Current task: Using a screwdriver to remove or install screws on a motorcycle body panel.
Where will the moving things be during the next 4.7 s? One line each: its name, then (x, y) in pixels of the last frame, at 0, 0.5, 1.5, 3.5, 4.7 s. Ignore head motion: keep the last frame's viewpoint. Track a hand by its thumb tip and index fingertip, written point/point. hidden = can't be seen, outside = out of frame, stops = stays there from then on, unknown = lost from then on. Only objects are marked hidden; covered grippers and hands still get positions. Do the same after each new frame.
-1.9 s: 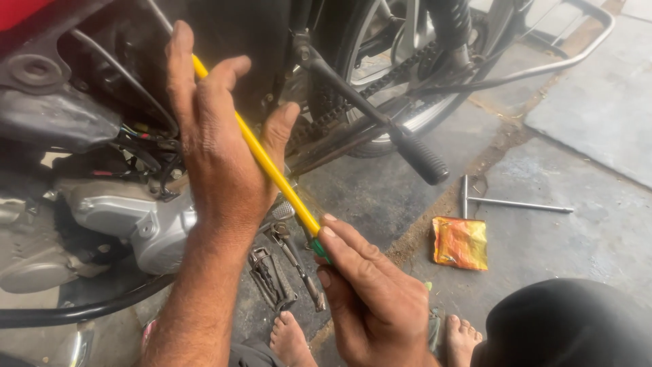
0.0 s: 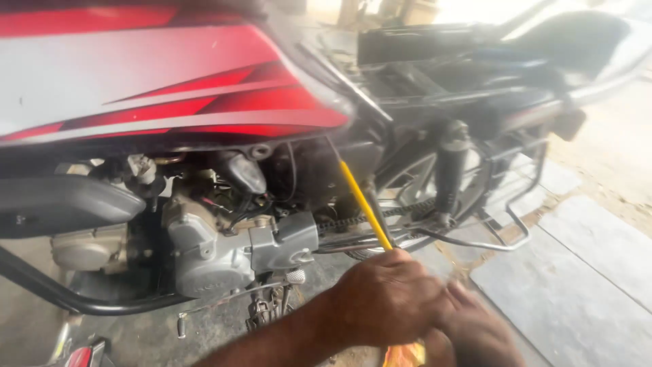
long yellow screwdriver with green handle: (375, 226) (385, 229) (335, 289) (337, 277) (374, 273)
left hand: (454, 319)/(442, 302) (443, 310)/(451, 248) (364, 320)/(352, 258) (386, 343)/(374, 323) (426, 327)/(392, 307)

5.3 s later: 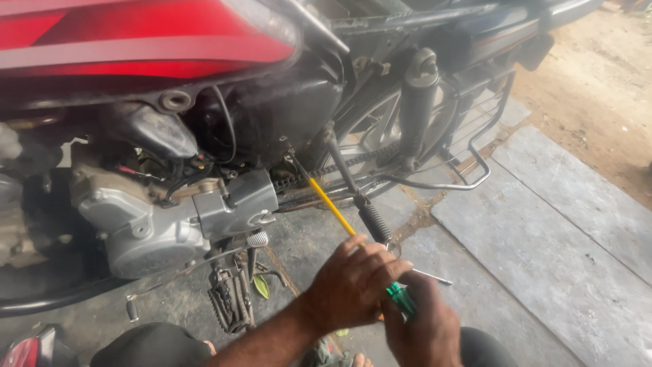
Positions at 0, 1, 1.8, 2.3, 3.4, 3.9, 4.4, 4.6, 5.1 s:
long yellow screwdriver with green handle: (346, 228) (353, 238) (343, 279) (276, 243) (264, 255) (273, 256) (282, 257) (336, 266) (425, 192)
left hand: (405, 295)/(401, 267) (407, 302)/(381, 301) (385, 353)/(393, 283) (324, 321)/(313, 246) (365, 322)/(339, 325) unknown
right hand: (389, 300)/(400, 275) (384, 293)/(398, 271) (386, 362)/(387, 327) (326, 342)/(328, 300) unknown

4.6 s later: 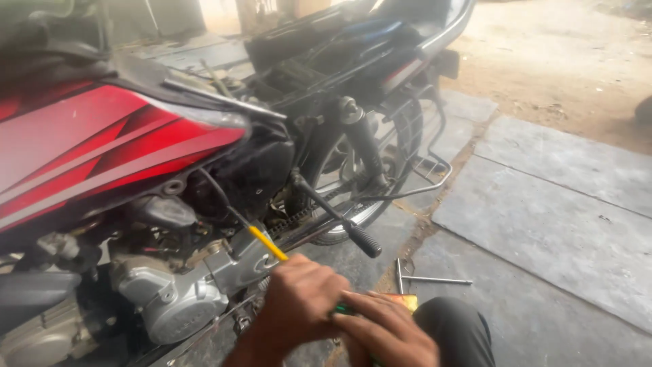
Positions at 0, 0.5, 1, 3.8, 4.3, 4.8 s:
long yellow screwdriver with green handle: (295, 268) (361, 189) (353, 183) (313, 181) (366, 173) (394, 269)
left hand: (367, 314)/(332, 296) (415, 221)/(387, 225) (410, 218)/(382, 216) (374, 153)/(352, 164) (454, 187)/(427, 197) (470, 304)/(469, 286)
right hand: (339, 327)/(342, 314) (397, 249)/(397, 237) (395, 246)/(394, 232) (371, 105)/(381, 127) (493, 198)/(498, 225) (487, 334)/(485, 314)

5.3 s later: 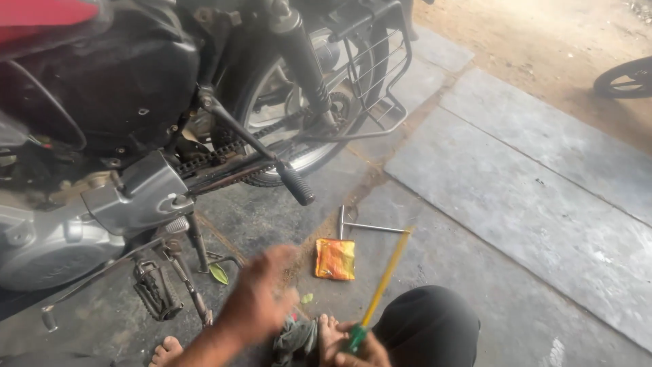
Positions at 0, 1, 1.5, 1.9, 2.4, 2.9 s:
long yellow screwdriver with green handle: (383, 222) (469, 218) (440, 245) (367, 247) (298, 275) (304, 315)
left hand: (291, 290)/(296, 261) (237, 196)/(227, 178) outside/(311, 330) (269, 324)/(260, 314) (153, 332)/(145, 311) outside/(157, 347)

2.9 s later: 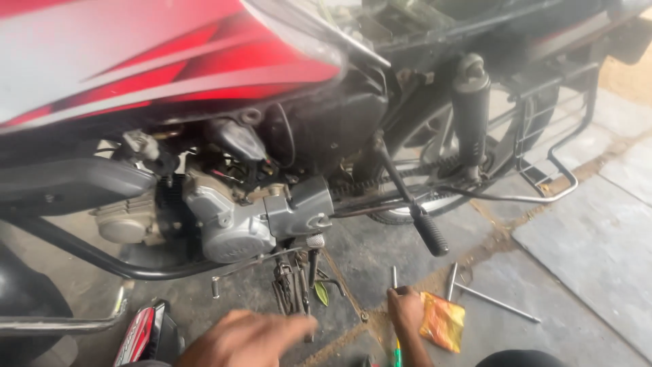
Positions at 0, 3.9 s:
right hand: (389, 287)/(396, 288) (424, 288)/(421, 271)

